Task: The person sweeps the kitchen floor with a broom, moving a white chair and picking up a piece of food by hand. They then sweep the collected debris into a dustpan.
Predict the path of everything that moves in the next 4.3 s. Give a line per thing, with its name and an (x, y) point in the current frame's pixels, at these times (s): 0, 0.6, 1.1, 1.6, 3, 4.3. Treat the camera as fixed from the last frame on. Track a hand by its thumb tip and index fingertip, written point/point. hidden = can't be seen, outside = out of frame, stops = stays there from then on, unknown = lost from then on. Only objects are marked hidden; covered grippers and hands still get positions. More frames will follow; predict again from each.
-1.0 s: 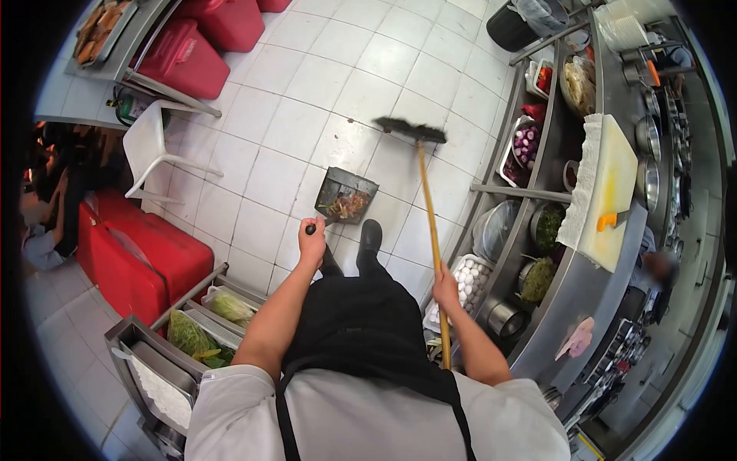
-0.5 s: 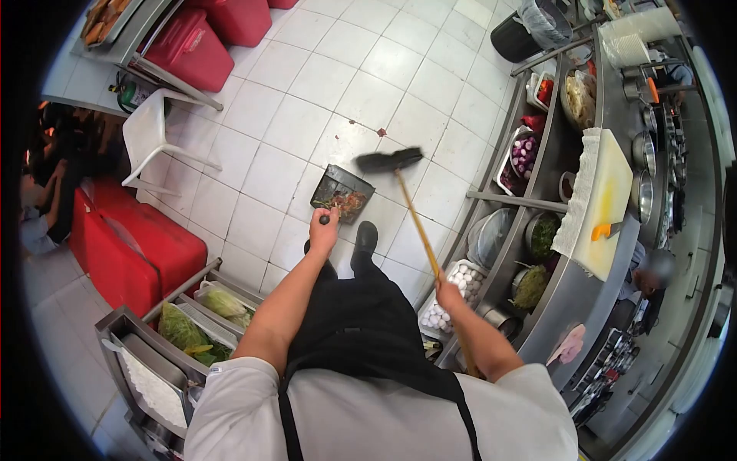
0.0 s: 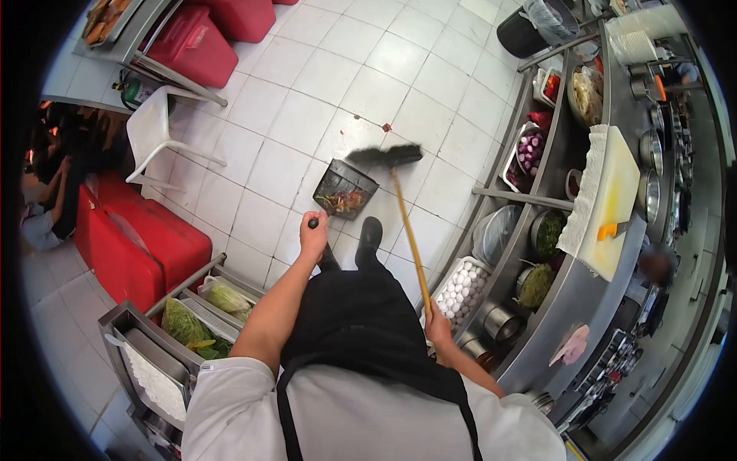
broom with wooden handle and black bristles: (407, 225) (424, 212) (400, 207) (403, 190) (378, 240) (397, 211)
black long-handled dustpan: (344, 190) (358, 180) (343, 176) (328, 179) (331, 201) (329, 206)
small reddish food scrap: (387, 127) (387, 127) (374, 130) (363, 132) (333, 182) (333, 182)
left hand: (325, 211)/(322, 220) (350, 188)/(344, 196) (322, 197)/(320, 205) (318, 190)/(313, 198) (324, 205)/(319, 213) (316, 220)/(311, 228)
right hand: (428, 309)/(432, 297) (442, 272)/(446, 260) (427, 281)/(430, 267) (416, 232)/(421, 220) (417, 323)/(419, 311) (419, 286)/(424, 272)

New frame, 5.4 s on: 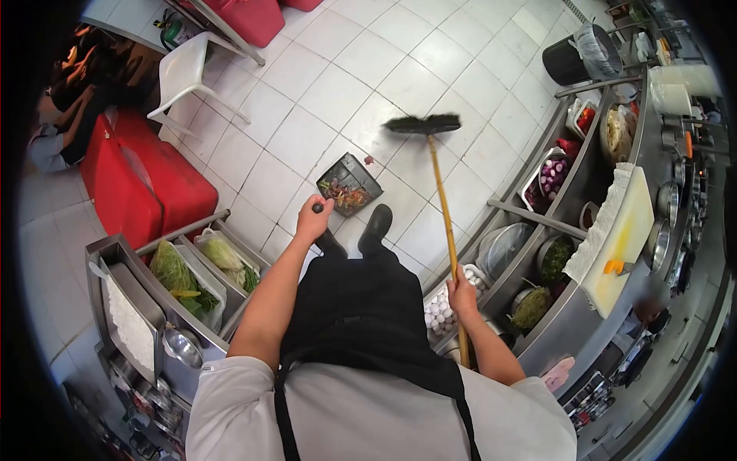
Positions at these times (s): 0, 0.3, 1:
broom with wooden handle and black bristles: (443, 202) (428, 229) (415, 230)
black long-handled dustpan: (349, 184) (348, 195) (323, 226)
small reddish food scrap: (368, 160) (369, 171) (338, 191)
left hand: (332, 202)/(323, 208) (339, 203)/(329, 207) (318, 222)/(311, 227)
right hand: (451, 282)/(459, 265) (443, 301)/(445, 279) (418, 297)/(425, 277)

